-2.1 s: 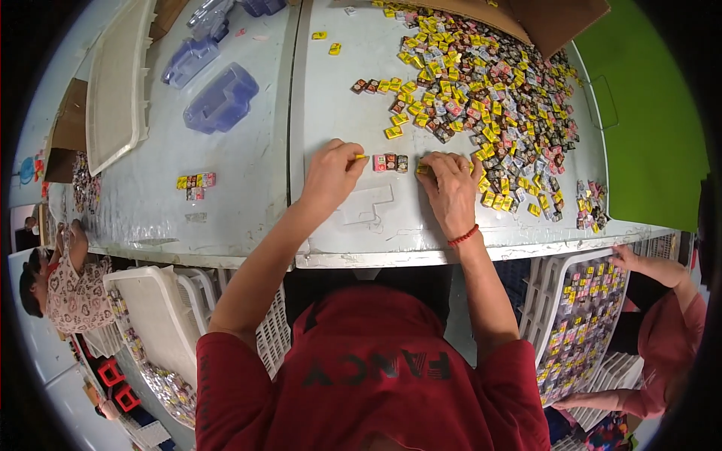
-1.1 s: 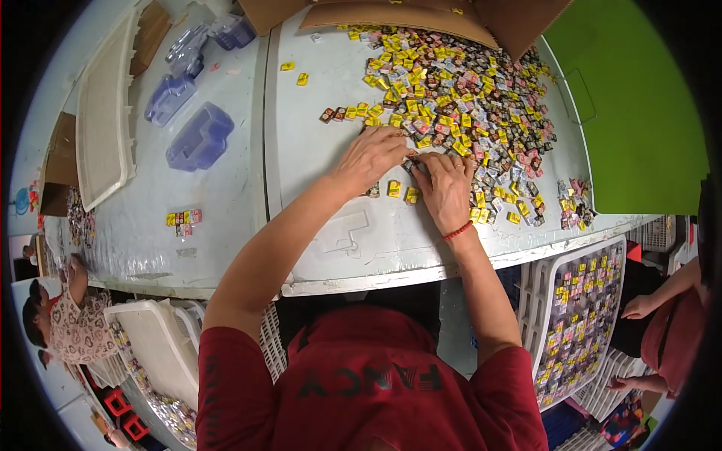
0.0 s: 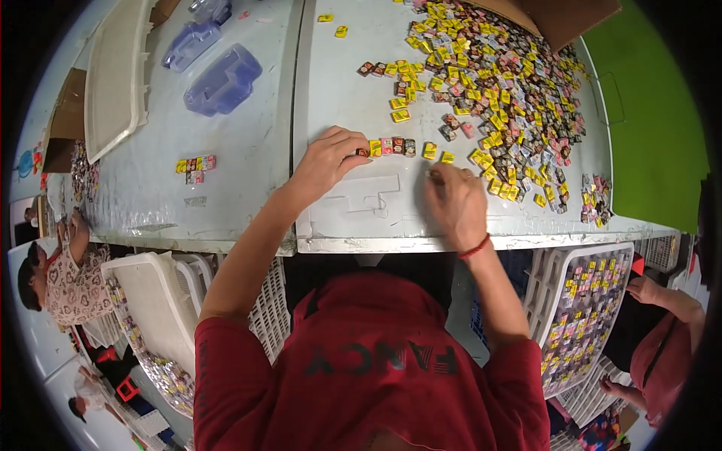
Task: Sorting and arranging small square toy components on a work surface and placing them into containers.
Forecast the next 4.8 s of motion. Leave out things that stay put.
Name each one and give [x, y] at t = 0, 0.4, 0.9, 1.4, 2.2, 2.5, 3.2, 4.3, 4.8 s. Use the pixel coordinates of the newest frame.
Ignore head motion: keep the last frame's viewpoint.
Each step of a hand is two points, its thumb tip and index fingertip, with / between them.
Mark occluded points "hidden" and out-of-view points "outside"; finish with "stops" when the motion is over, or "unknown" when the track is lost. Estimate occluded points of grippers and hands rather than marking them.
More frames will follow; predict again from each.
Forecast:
brown toy block: [362, 152] [366, 149] [369, 147] hidden hidden [328, 189] hidden [327, 186] [327, 186]
yellow toy block: [376, 148] [379, 147] [381, 145] [382, 144] [341, 186] [337, 186] hidden [338, 185] [338, 185]
pink toy block: [387, 145] [387, 145] [387, 145] [392, 145] [349, 185] [347, 184] hidden [349, 183] [349, 183]
brown toy block: [398, 145] [398, 145] [398, 145] [402, 145] [358, 183] [356, 183] hidden [360, 182] [360, 182]
black toy block: [410, 148] [410, 148] [410, 148] [412, 147] [370, 181] stops
yellow toy block: [430, 150] [430, 149] [425, 147] [410, 159] [382, 179] [380, 176] [376, 172] [382, 179] [382, 179]
white toy block: [435, 177] [441, 153] hidden hidden hidden hidden hidden [393, 177] [393, 177]
left hand: [364, 162]/[362, 152] [371, 161]/[373, 137] [381, 159]/[385, 132] [383, 153]/[389, 135] [350, 190]/[346, 177] [354, 192]/[346, 168] [371, 186]/[374, 159] [369, 134]/[363, 95] [362, 114]/[366, 96]
right hand: [433, 180]/[436, 168] [439, 158]/[448, 146] [430, 160]/[431, 135] [421, 157]/[420, 137] [390, 186]/[385, 167] [389, 182]/[386, 164] [386, 178]/[389, 168] [413, 152]/[416, 129] [440, 122]/[436, 107]

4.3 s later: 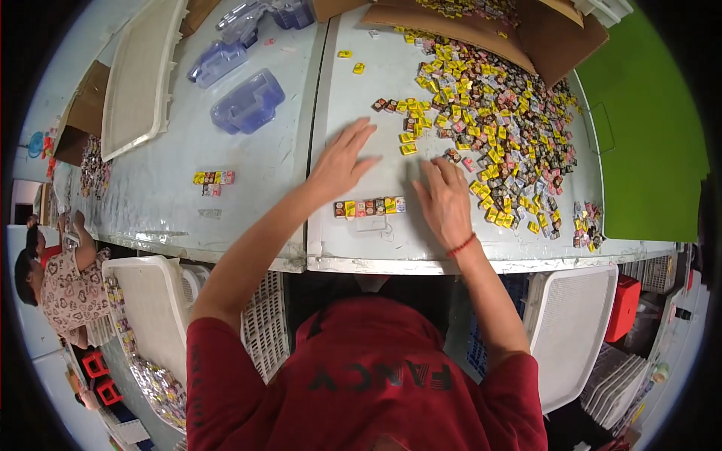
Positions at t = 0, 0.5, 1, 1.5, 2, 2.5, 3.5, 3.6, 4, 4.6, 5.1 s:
brown toy block: hidden [389, 139] [382, 143] [376, 147] [371, 154] [371, 155] [353, 131] [352, 130] [347, 141] [357, 215] [363, 223]
black toy block: hidden hidden hidden hidden hidden hidden hidden hidden hidden [431, 209] [376, 218]
left hand: [378, 164]/[375, 129] [373, 146]/[377, 129] [376, 152]/[390, 142] [374, 154]/[378, 140] [374, 161]/[371, 148] [369, 165]/[371, 149] [355, 135]/[352, 123] [354, 136]/[351, 124] [349, 146]/[345, 134] [360, 224]/[351, 204] [366, 233]/[363, 213]
right hand: [417, 183]/[421, 161] [443, 155]/[440, 142] [429, 163]/[425, 151] [449, 144]/[449, 129] [446, 146]/[451, 134] [464, 134]/[467, 121] [423, 152]/[425, 148] [433, 156]/[436, 152] [525, 186]/[528, 177] [432, 210]/[435, 197] [377, 224]/[382, 209]

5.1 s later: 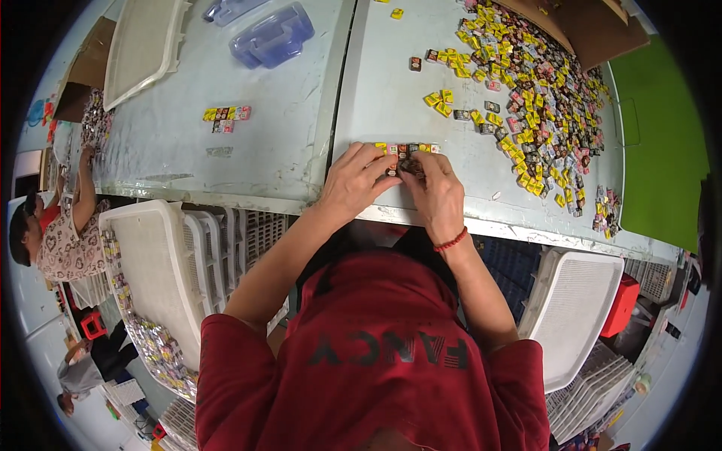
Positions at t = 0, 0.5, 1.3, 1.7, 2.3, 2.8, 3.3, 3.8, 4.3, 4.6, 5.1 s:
brown toy block: hidden hidden hidden [464, 162] [464, 162] [464, 162] [464, 162] [464, 162] [463, 163] [436, 169] [420, 165]
left hand: [393, 181]/[393, 159] [396, 178]/[407, 162] [402, 188]/[401, 142] [401, 188]/[402, 140] [402, 188]/[402, 141] [400, 189]/[401, 142] [390, 174]/[394, 155] [389, 171]/[390, 161] [402, 184]/[395, 135] [404, 187]/[405, 143] [403, 185]/[407, 146]
right hand: [407, 173]/[414, 157] [439, 168]/[446, 162] [438, 169]/[441, 155] [415, 171]/[420, 161] [419, 171]/[422, 166] [415, 172]/[418, 168] [414, 169]/[418, 167] [414, 171]/[417, 167] [462, 171]/[465, 153] [436, 174]/[440, 164] [412, 180]/[421, 164]

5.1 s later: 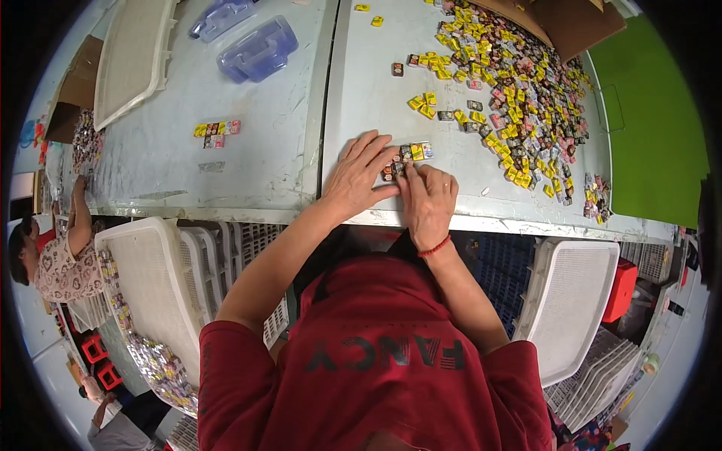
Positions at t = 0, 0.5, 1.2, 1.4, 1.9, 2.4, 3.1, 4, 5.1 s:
clear plastic blister tray: [398, 162] [396, 161] [392, 161] [393, 160] [395, 159] [393, 158] [218, 133] [223, 126] [223, 126]
brown toy block: hidden [364, 154] [364, 151] [365, 150] [365, 148] [372, 148] [208, 132] hidden hidden
yellow toy block: hidden [376, 154] [373, 153] [374, 153] [376, 148] [382, 148] [215, 130] hidden hidden
pink toy block: [384, 154] [386, 153] [383, 153] [383, 152] [387, 149] [392, 149] [223, 129] hidden hidden
brown toy block: [394, 153] [396, 152] [393, 152] [393, 151] [397, 150] [402, 151] [230, 127] hidden hidden
black toy block: [406, 152] [407, 152] [404, 153] [404, 152] [408, 151] [412, 152] [238, 125] hidden hidden
yellow toy block: [417, 151] [417, 152] [414, 154] [415, 154] [418, 153] [423, 154] [244, 123] hidden hidden
white toy block: [426, 150] [428, 152] [425, 155] [424, 155] [427, 154] [350, 135] [251, 122] hidden hidden
brown toy block: [388, 173] [386, 169] [382, 169] [382, 168] [384, 165] [391, 166] [223, 142] hidden hidden
black toy block: [398, 168] [397, 168] [393, 169] [393, 168] [396, 166] [402, 168] [230, 140] hidden hidden
brown toy block: [408, 167] [408, 169] [403, 170] [403, 169] [406, 168] [408, 170] [235, 139] hidden hidden
left hand: [393, 188]/[395, 149] [348, 155]/[341, 139] [366, 163]/[374, 147] [366, 161]/[374, 147] [360, 167]/[360, 137] [357, 148]/[353, 137] [197, 138]/[192, 133] [259, 54]/[261, 49] [239, 48]/[240, 46]
right hand: [401, 182]/[409, 166] [437, 157]/[443, 141] [431, 160]/[440, 145] [431, 159]/[440, 144] [433, 158]/[441, 144] [438, 157]/[442, 143] [260, 120]/[266, 106] [350, 179]/[345, 164] [348, 182]/[344, 171]

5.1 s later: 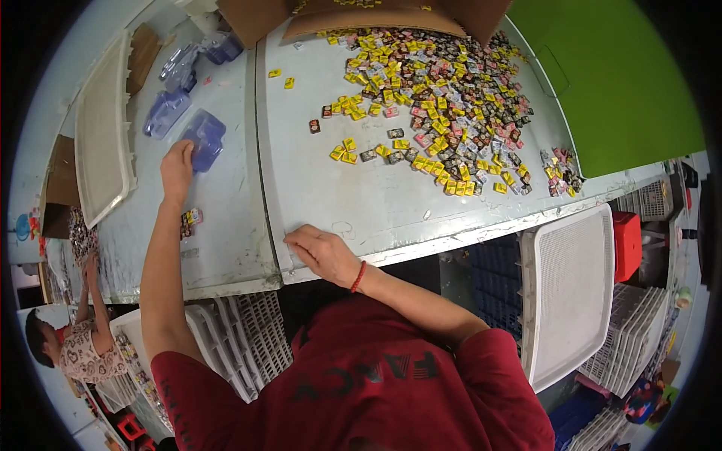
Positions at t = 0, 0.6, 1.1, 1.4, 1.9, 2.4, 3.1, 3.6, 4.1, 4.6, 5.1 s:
clear plastic blister tray: [203, 141] [340, 204] stops
bunch of pink and dark toy blocks: hidden hidden hidden [380, 164] [378, 169] [382, 170] [385, 166] [385, 165] [385, 163] [373, 150] [359, 136]
left hand: [183, 144]/[184, 140] [341, 229]/[344, 218] [389, 155]/[383, 120] [350, 132]/[340, 102] [371, 186]/[372, 166] [384, 184]/[380, 158] [384, 180]/[382, 151] [389, 174]/[392, 152] [383, 181]/[383, 152] [392, 167]/[396, 152] [364, 144]/[361, 131]
right hand: [299, 243]/[292, 235] [432, 153]/[446, 132] [403, 133]/[413, 109] [395, 145]/[391, 127] [391, 170]/[388, 154] [406, 161]/[402, 148] [416, 179]/[412, 160] [412, 183]/[409, 165] [418, 185]/[414, 170] [415, 183]/[405, 169] [402, 199]/[397, 183]

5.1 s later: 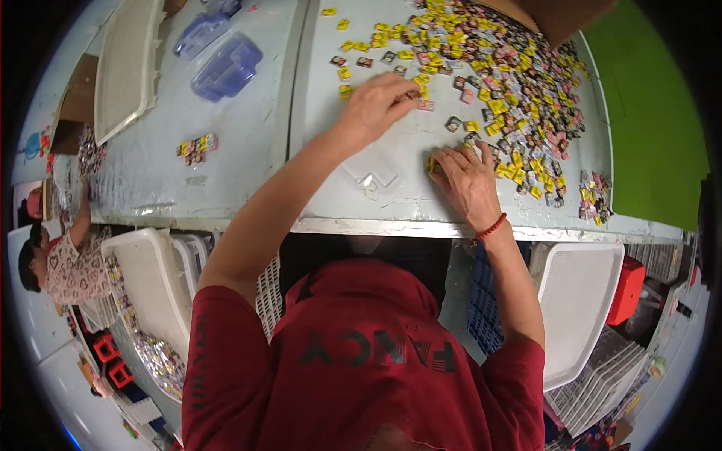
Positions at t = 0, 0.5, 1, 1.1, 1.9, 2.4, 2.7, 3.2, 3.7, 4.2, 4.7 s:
clear plastic blister tray: [369, 167] [369, 167] [346, 165] [348, 165] [372, 170] stops
bunch of pink and dark toy blocks: [411, 96] [341, 127] [356, 158] [358, 157] [369, 162] hidden hidden hidden [357, 157] stops
yellow toy block: [432, 165] [425, 167] [385, 161] [385, 161] [379, 162] [380, 162] [377, 157] stops
left hand: [414, 105]/[414, 91] [346, 135]/[347, 123] [356, 162]/[363, 151] [359, 163]/[368, 152] [368, 182]/[371, 149] [375, 194]/[377, 154] [375, 194]/[377, 154] [370, 194]/[374, 154] [384, 130]/[391, 114] [397, 126]/[401, 109] [391, 110]/[397, 101]
right hand: [436, 173]/[437, 155] [432, 174]/[430, 155] [394, 170]/[389, 147] [396, 169]/[390, 147] [389, 169]/[386, 148] [389, 169]/[388, 148] [402, 168]/[403, 151] [394, 168]/[397, 156] [429, 116]/[430, 103] [439, 125]/[438, 113] [496, 115]/[499, 106]

